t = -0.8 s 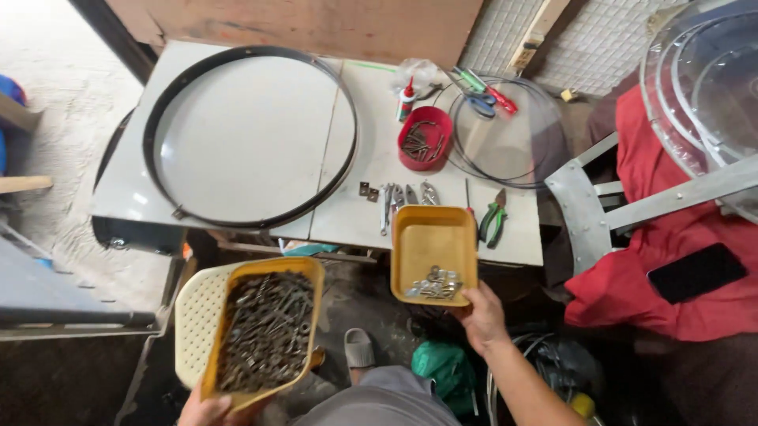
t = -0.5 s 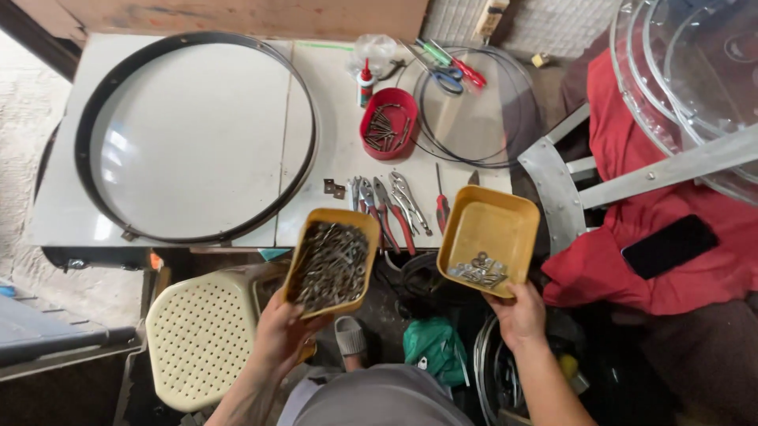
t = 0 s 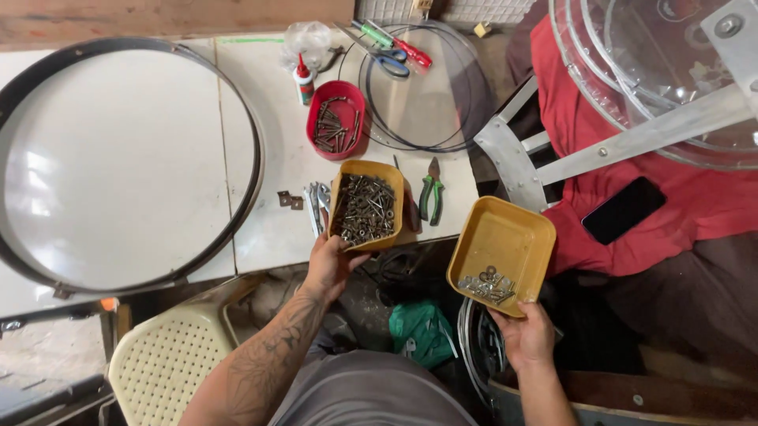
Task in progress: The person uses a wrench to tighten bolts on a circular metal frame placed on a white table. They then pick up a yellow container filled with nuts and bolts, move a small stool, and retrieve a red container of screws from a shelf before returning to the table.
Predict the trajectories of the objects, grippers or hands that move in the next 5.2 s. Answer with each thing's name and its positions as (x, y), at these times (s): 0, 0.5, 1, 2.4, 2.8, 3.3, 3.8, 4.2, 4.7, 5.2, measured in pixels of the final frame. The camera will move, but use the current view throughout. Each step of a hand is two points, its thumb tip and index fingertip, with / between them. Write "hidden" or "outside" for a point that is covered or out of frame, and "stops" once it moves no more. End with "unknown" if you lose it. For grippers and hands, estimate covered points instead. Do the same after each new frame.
yellow container with a few shiny bolts and washers: (501, 256) (468, 211) (445, 182) stops
left hand: (345, 246)/(345, 223) (327, 246)/(320, 239) (247, 272)/(245, 272) (374, 236)/(366, 234) (376, 237)/(369, 220) (332, 239)/(329, 229) (346, 230)/(347, 218) (312, 238)/(311, 231) (306, 248)/(305, 239) (273, 276)/(266, 266)
right hand: (519, 302)/(516, 286) (492, 246)/(493, 242) (474, 207)/(476, 208) (462, 269)/(464, 272) (469, 291)/(472, 295) (457, 304)/(462, 309) (447, 303)/(452, 307) (446, 309)/(451, 314) (443, 302)/(448, 307) (357, 235)/(350, 227)

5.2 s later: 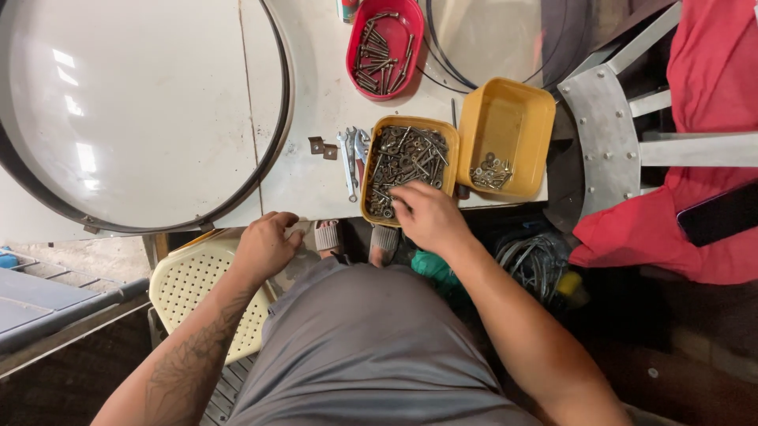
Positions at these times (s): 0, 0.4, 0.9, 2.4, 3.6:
left hand: (301, 234)/(294, 221) (292, 242)/(285, 228) (296, 234)/(290, 219) (288, 236)/(281, 223) (278, 232)/(281, 222)
right hand: (397, 204)/(390, 194) (403, 212)/(394, 197) (387, 192)/(399, 163) (394, 182)/(401, 164) (418, 180)/(421, 171)

